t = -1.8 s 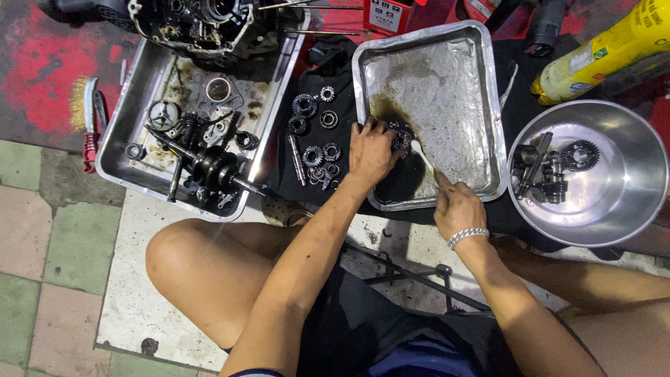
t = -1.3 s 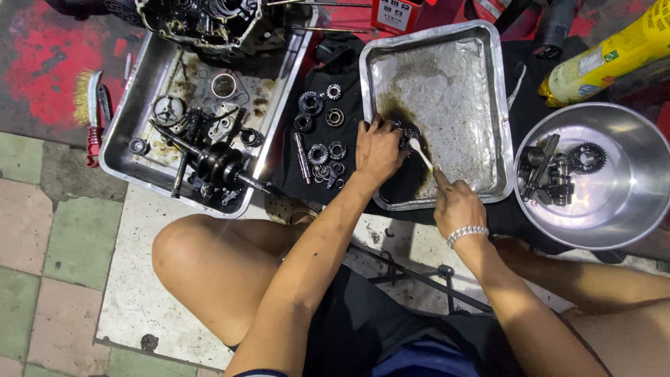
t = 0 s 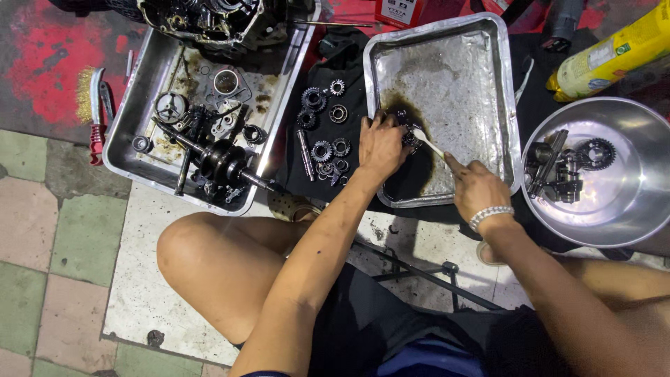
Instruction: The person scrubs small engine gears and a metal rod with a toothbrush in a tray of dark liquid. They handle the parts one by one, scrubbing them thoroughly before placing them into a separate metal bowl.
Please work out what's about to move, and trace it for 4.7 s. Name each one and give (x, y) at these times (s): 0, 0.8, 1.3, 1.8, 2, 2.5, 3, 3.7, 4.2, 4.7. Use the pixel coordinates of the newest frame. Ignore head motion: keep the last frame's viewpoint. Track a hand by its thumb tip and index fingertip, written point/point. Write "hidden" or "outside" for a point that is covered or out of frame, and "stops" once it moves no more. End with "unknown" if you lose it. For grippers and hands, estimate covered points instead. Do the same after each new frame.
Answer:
white and green toothbrush: (439, 152) (449, 157) (426, 148) (434, 160) (430, 154) (428, 155) (429, 153) (428, 161) (418, 151) (421, 167)
right hand: (461, 179)/(449, 154) (471, 184)/(458, 159) (440, 175)/(433, 154) (449, 189)/(441, 164) (447, 183)/(439, 158) (438, 181)/(433, 156) (442, 178)/(436, 155) (438, 187)/(438, 166) (428, 181)/(426, 152) (431, 196)/(428, 171)

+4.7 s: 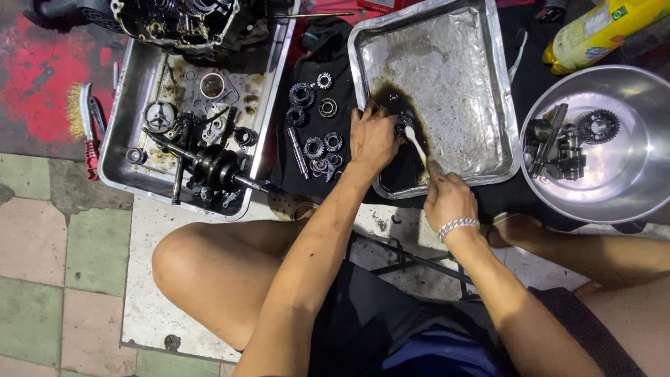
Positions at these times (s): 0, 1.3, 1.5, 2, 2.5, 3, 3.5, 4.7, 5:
white and green toothbrush: (422, 155) (422, 144) (429, 147) (423, 139) (446, 156) (452, 149) (439, 151) (423, 150) (421, 145)
left hand: (402, 142)/(394, 124) (403, 139)/(396, 117) (404, 140)/(397, 120) (404, 141)/(401, 121) (407, 145)/(405, 115) (406, 140)/(404, 110) (409, 152)/(404, 117) (402, 145)/(395, 126) (400, 147)/(392, 128)
right hand: (434, 184)/(430, 159) (433, 169)/(428, 146) (445, 178)/(438, 152) (436, 165)/(431, 144) (449, 175)/(450, 157) (455, 172)/(459, 151) (445, 175)/(447, 160) (432, 179)/(431, 153) (428, 174)/(426, 149)

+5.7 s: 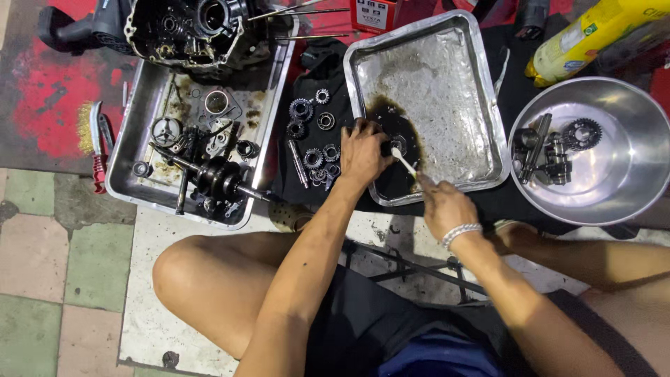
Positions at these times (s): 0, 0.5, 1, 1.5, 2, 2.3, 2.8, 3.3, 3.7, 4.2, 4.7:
white and green toothbrush: (412, 171) (413, 167) (423, 169) (416, 169) (415, 155) (417, 166) (412, 154) (412, 170) (422, 171) (422, 159) (419, 176)
right hand: (430, 196)/(422, 177) (425, 189)/(426, 179) (429, 191)/(428, 169) (428, 195)/(421, 173) (426, 182)/(422, 157) (430, 195)/(425, 169) (422, 182)/(419, 159) (424, 197)/(419, 174) (438, 197)/(430, 175) (433, 184)/(428, 163) (430, 199)/(425, 183)

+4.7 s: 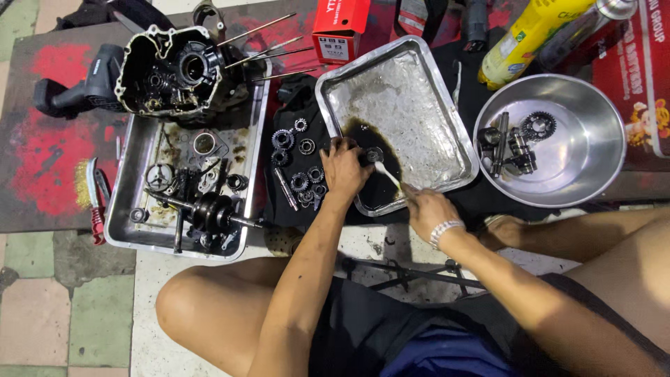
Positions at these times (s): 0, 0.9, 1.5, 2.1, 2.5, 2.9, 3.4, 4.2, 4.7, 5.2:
white and green toothbrush: (397, 183) (415, 173) (402, 185) (403, 183) (404, 183) (404, 182) (402, 175) (407, 182) stops
small dark steel gear: (372, 156) (372, 136) (357, 162) (474, 155) (479, 157) (484, 164) stops
small dark steel gear: (299, 181) (299, 181) (299, 181) (299, 181) (299, 181) (296, 182) (292, 183) (358, 168) (366, 171) (374, 167)
left hand: (371, 170)/(363, 153) (363, 141)/(365, 144) (359, 163)/(345, 149) (472, 169)/(479, 144) (477, 171)/(494, 145) (384, 140)/(377, 132) (300, 194)/(290, 171) (353, 189)/(351, 160) (361, 192)/(360, 161) (369, 188)/(368, 154)
right hand: (410, 204)/(404, 189) (430, 190)/(417, 170) (421, 204)/(416, 197) (421, 217)/(417, 215) (421, 212)/(414, 208) (422, 202)/(422, 207) (417, 190)/(414, 178) (421, 198)/(421, 187) stops

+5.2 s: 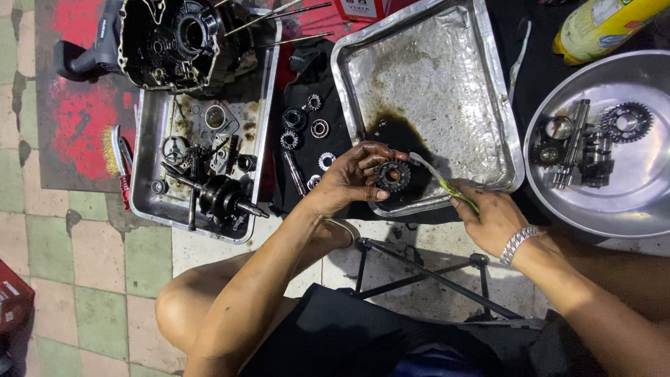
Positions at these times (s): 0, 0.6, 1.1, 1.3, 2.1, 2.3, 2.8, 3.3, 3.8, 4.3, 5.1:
white and green toothbrush: (442, 181) (442, 183) (443, 178) (442, 179) (453, 164) (438, 161) (435, 172) (459, 196) (462, 206) (468, 204) (461, 198)
small dark steel gear: (393, 176) (386, 176) (398, 161) (399, 159) (398, 151) (402, 152) (397, 154) (392, 177) (391, 158) (404, 175) (391, 165)
left hand: (386, 198)/(390, 154) (385, 198)/(388, 155) (400, 177)/(395, 143) (402, 176)/(396, 141) (409, 163)/(397, 139) (409, 165)/(396, 140) (407, 168)/(392, 141) (400, 196)/(390, 159) (406, 202)/(407, 163) (409, 193)/(401, 160) (392, 165)/(391, 153)
right hand: (455, 201)/(459, 184) (456, 205)/(461, 185) (459, 203)/(462, 183) (458, 201)/(463, 185) (459, 186)/(465, 160) (450, 185)/(446, 158) (452, 196)/(441, 173) (465, 215)/(466, 193) (468, 222)/(468, 199) (471, 220)/(472, 197) (466, 218)/(466, 194)

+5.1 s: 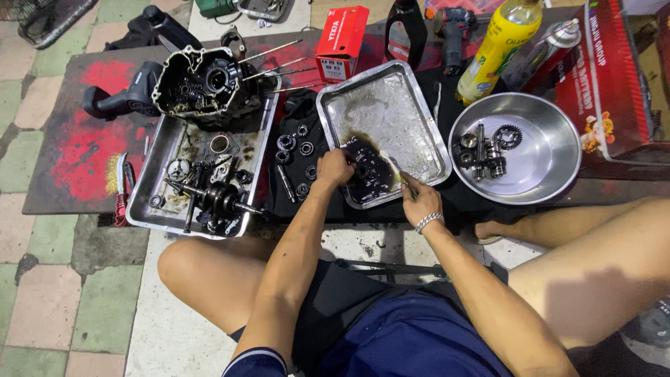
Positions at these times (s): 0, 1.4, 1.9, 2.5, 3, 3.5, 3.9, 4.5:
white and green toothbrush: (400, 174) (379, 170) (380, 172) (380, 173) (383, 174) (386, 189) (383, 185) (384, 182)
small dark steel gear: (353, 164) (361, 162) (363, 163) (362, 162) (360, 168) (362, 180) (363, 172) (362, 172)
left hand: (354, 166)/(352, 160) (366, 173)/(356, 160) (367, 175)/(357, 162) (366, 174)/(356, 162) (365, 179)/(358, 162) (366, 191)/(365, 174) (369, 184)/(359, 168) (367, 182)/(360, 166)
right hand: (404, 186)/(403, 172) (390, 187)/(384, 174) (392, 189)/(386, 175) (391, 191)/(385, 177) (395, 192)/(389, 178) (399, 200)/(395, 191) (390, 199)/(384, 184) (395, 199)/(387, 186)

